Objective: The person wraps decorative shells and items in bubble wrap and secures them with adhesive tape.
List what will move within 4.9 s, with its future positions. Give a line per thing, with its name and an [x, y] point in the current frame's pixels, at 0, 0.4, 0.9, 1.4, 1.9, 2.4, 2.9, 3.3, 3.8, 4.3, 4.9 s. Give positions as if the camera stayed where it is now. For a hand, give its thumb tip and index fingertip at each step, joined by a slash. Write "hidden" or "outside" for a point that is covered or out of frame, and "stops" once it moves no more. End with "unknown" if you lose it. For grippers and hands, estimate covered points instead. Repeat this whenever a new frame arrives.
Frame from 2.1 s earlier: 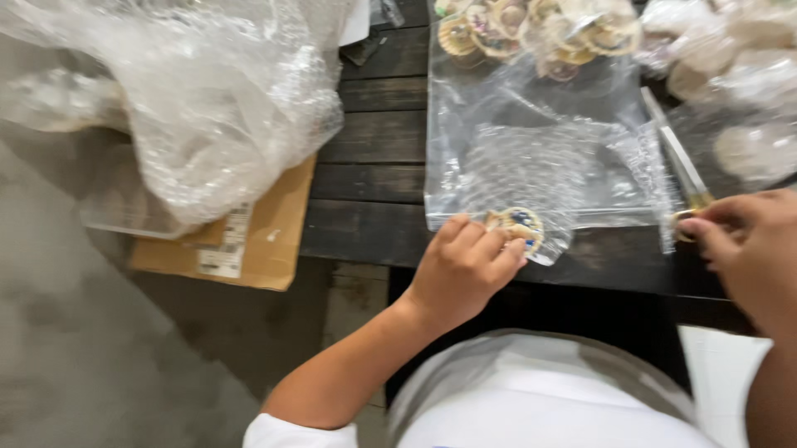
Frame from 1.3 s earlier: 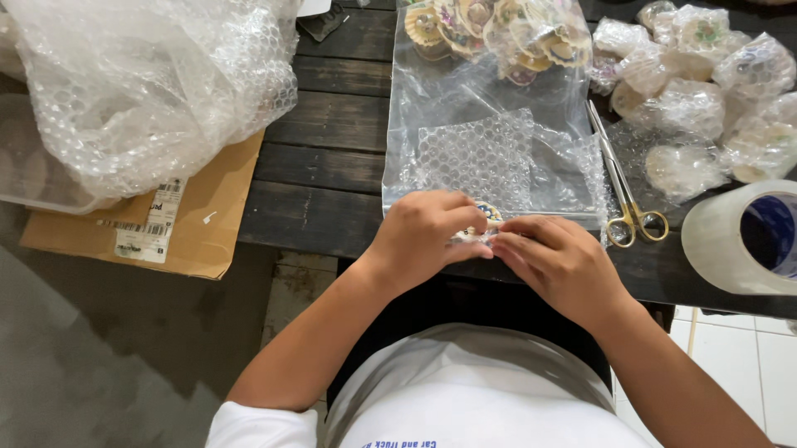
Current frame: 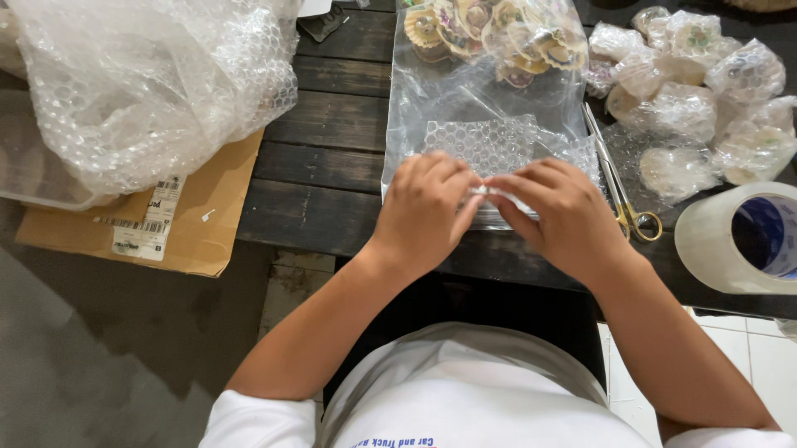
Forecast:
decorated scallop shell: [481, 195] [482, 189] [479, 187] [490, 226] [491, 248] [495, 232] [497, 235] [497, 230] [518, 212] [488, 217] [487, 222]
small bubble wrap sheet: [481, 162] [494, 158] [503, 165] [499, 205] [499, 240] [497, 228] [503, 232] [505, 227] [528, 200] [509, 181] [491, 180]
left hand: [481, 199]/[476, 186] [482, 152]/[476, 149] [487, 156]/[486, 150] [492, 214]/[493, 195] [494, 230]/[489, 224] [491, 213]/[491, 213] [481, 259]/[484, 223] [492, 263]/[487, 206] [507, 194]/[521, 177] [476, 146]/[480, 121] [474, 259]/[474, 255]
right hand: [492, 198]/[490, 185] [490, 183]/[489, 173] [495, 187]/[494, 174] [503, 215]/[516, 205] [526, 255]/[538, 155] [515, 221]/[507, 216] [515, 225]/[516, 198] [514, 247]/[521, 204] [531, 219]/[546, 189] [508, 235]/[501, 217] [501, 228]/[500, 202]

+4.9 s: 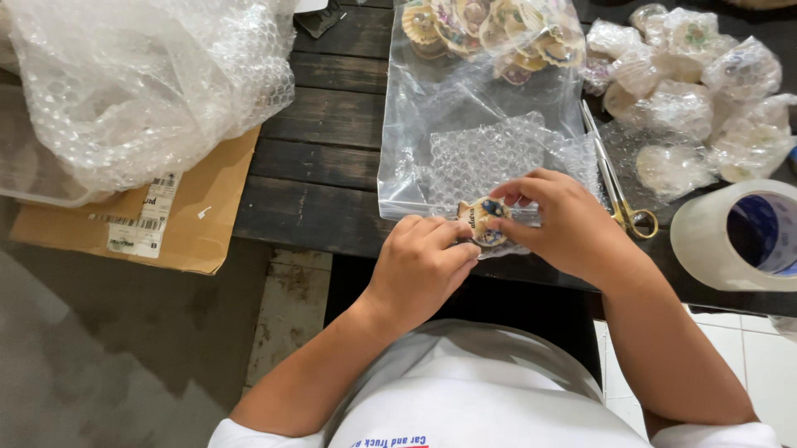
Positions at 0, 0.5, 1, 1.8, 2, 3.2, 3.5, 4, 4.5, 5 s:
decorated scallop shell: [486, 220] [490, 217] [486, 229] [490, 232] [490, 231] [497, 215] [501, 213] [504, 219] [495, 227] [496, 242]
small bubble wrap sheet: [489, 178] [486, 178] [495, 182] [494, 183] [493, 184] [513, 179] [516, 191] [517, 207] [505, 217] [507, 229]
left hand: [473, 257]/[472, 253] [474, 257]/[470, 256] [475, 249]/[469, 247] [471, 229]/[475, 236] [478, 236]/[476, 237] [493, 149]/[486, 143] [507, 177]/[509, 166] [509, 202]/[513, 194] [502, 196]/[505, 196] [515, 214]/[483, 234]
right hand: [499, 226]/[498, 200] [502, 228]/[495, 232] [499, 255]/[498, 249] [495, 256]/[497, 245] [497, 251]/[496, 246] [508, 222]/[508, 216] [514, 214]/[518, 204] [518, 218]/[537, 187] [503, 247]/[505, 236] [516, 258]/[506, 243]

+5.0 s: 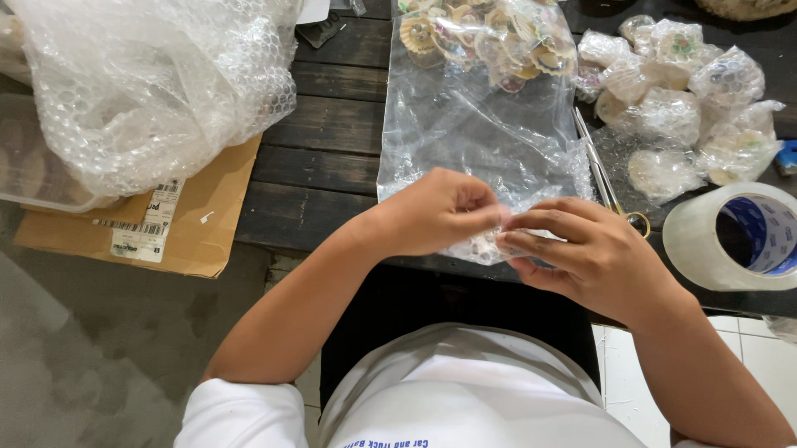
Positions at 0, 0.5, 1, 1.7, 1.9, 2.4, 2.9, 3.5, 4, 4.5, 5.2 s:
decorated scallop shell: [491, 243] [499, 198] [501, 209] [508, 239] [507, 243] [501, 237] [497, 227] [494, 221] stops
small bubble wrap sheet: [501, 230] [515, 187] [521, 194] [510, 230] [509, 235] [501, 244] [499, 237] [493, 231] stops
left hand: [509, 216]/[477, 235] [485, 224]/[486, 181] [489, 223]/[498, 192] [504, 232]/[494, 197] [504, 231]/[509, 206] [500, 226]/[507, 191] [494, 216]/[504, 190] [481, 207]/[491, 197] [486, 214]/[492, 191] [490, 218]/[496, 206] [489, 213]/[492, 201]
right hand: [510, 258]/[500, 244] [556, 225]/[552, 190] [514, 199]/[512, 199] [505, 216]/[512, 220] [500, 221]/[499, 206] [497, 237]/[502, 204] [509, 220]/[500, 208] [520, 273]/[490, 211] [501, 284]/[492, 221] [495, 258]/[496, 239] [473, 282]/[493, 242]

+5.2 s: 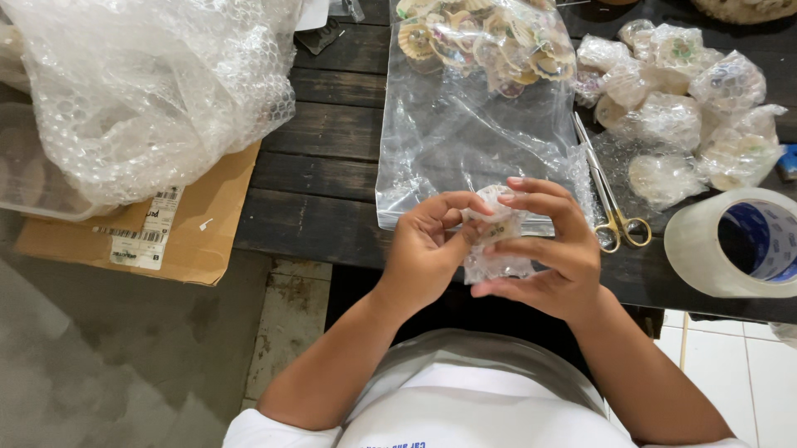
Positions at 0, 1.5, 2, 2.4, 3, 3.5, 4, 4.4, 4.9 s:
decorated scallop shell: [494, 228] [498, 229] [495, 234] [494, 233] [491, 226] [491, 219] [447, 205] [549, 291] [542, 316]
small bubble wrap sheet: [496, 236] [498, 234] [495, 235] [494, 234] [491, 228] [491, 222] [448, 208] [549, 294] [544, 317]
roll of clear tape: [733, 243] [733, 243] [733, 243] [733, 243] [733, 243] [733, 243] [754, 242] [570, 217] [500, 234]
left hand: [486, 221]/[489, 208] [486, 244]/[489, 228] [485, 247]/[488, 233] [495, 249]/[500, 227] [493, 251]/[489, 226] [484, 240]/[484, 223] [445, 229]/[441, 224] [521, 313]/[517, 317] [515, 323]/[531, 341]
right hand: [470, 290]/[490, 250] [503, 267]/[515, 226] [498, 250]/[504, 215] [501, 250]/[502, 231] [503, 254]/[492, 222] [504, 238]/[503, 222] [726, 262]/[761, 253] [560, 284]/[584, 257] [601, 251]/[581, 221]

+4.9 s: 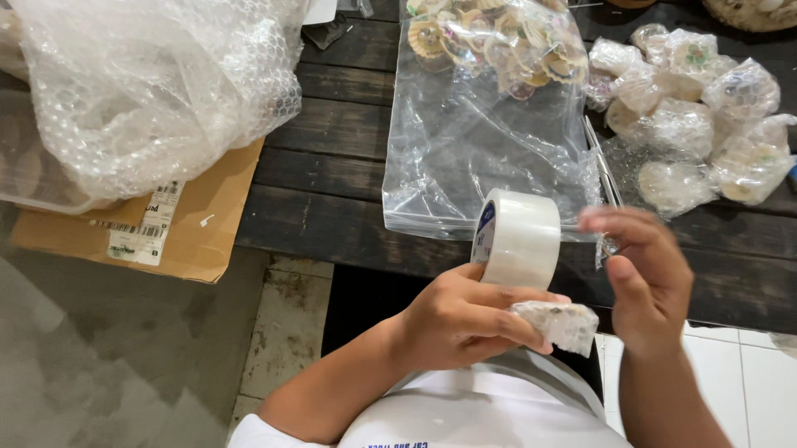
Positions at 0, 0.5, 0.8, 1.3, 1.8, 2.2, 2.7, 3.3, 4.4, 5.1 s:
decorated scallop shell: [554, 325] [550, 330] [544, 325] [520, 326] [506, 117] [477, 126] [514, 134] [565, 144] [523, 132] [579, 146]
small bubble wrap sheet: [557, 326] [552, 331] [547, 326] [522, 328] [506, 117] [477, 126] [514, 134] [566, 144] [525, 132] [580, 146]
roll of clear tape: [516, 241] [511, 244] [508, 241] [513, 248] [512, 224] [497, 221] [517, 233] [528, 247] [507, 234] [528, 254]
left hand: [527, 332]/[542, 350] [517, 336]/[538, 352] [519, 338]/[532, 346] [493, 334]/[504, 345] [499, 150]/[507, 146] [481, 144]/[481, 136] [499, 165]/[516, 159] [539, 172]/[571, 161] [515, 155]/[530, 146] [556, 179]/[578, 170]
right hand: [615, 260]/[595, 228] [521, 275]/[514, 247] [516, 270]/[515, 248] [519, 251]/[492, 208] [528, 207]/[528, 189] [534, 224]/[510, 190] [538, 230]/[520, 217] [548, 249]/[522, 217] [543, 244]/[519, 221] [530, 263]/[519, 246]

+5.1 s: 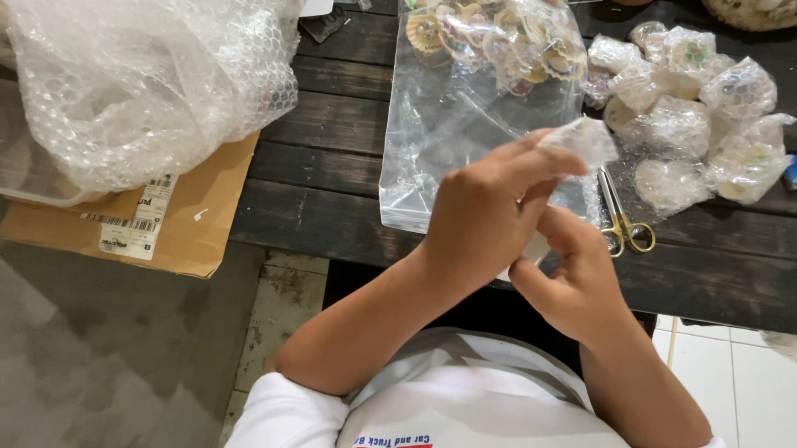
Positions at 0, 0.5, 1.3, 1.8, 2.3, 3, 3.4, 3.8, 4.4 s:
decorated scallop shell: [578, 144] [532, 127] [559, 137] [514, 111] [517, 96] [518, 112] [493, 104] [542, 130] [522, 124]
small bubble wrap sheet: [579, 144] [533, 127] [560, 137] [516, 111] [519, 96] [520, 112] [494, 105] [543, 130] [523, 125]
roll of clear tape: [526, 253] [499, 234] [515, 248] [491, 224] [495, 228] [492, 218] [477, 211] [507, 242] [497, 227]
left hand: [554, 177]/[577, 169] [526, 150]/[540, 143] [532, 171]/[557, 162] [508, 134]/[516, 124] [493, 137]/[513, 130] [515, 138]/[525, 125] [484, 124]/[489, 106] [526, 161]/[543, 154] [511, 149]/[523, 139]
right hand: [527, 262]/[516, 245] [529, 249]/[514, 232] [530, 256]/[508, 222] [528, 243]/[510, 224] [509, 259]/[514, 221] [530, 233]/[515, 199] [517, 238]/[509, 203] [523, 250]/[517, 218] [532, 243]/[515, 210]

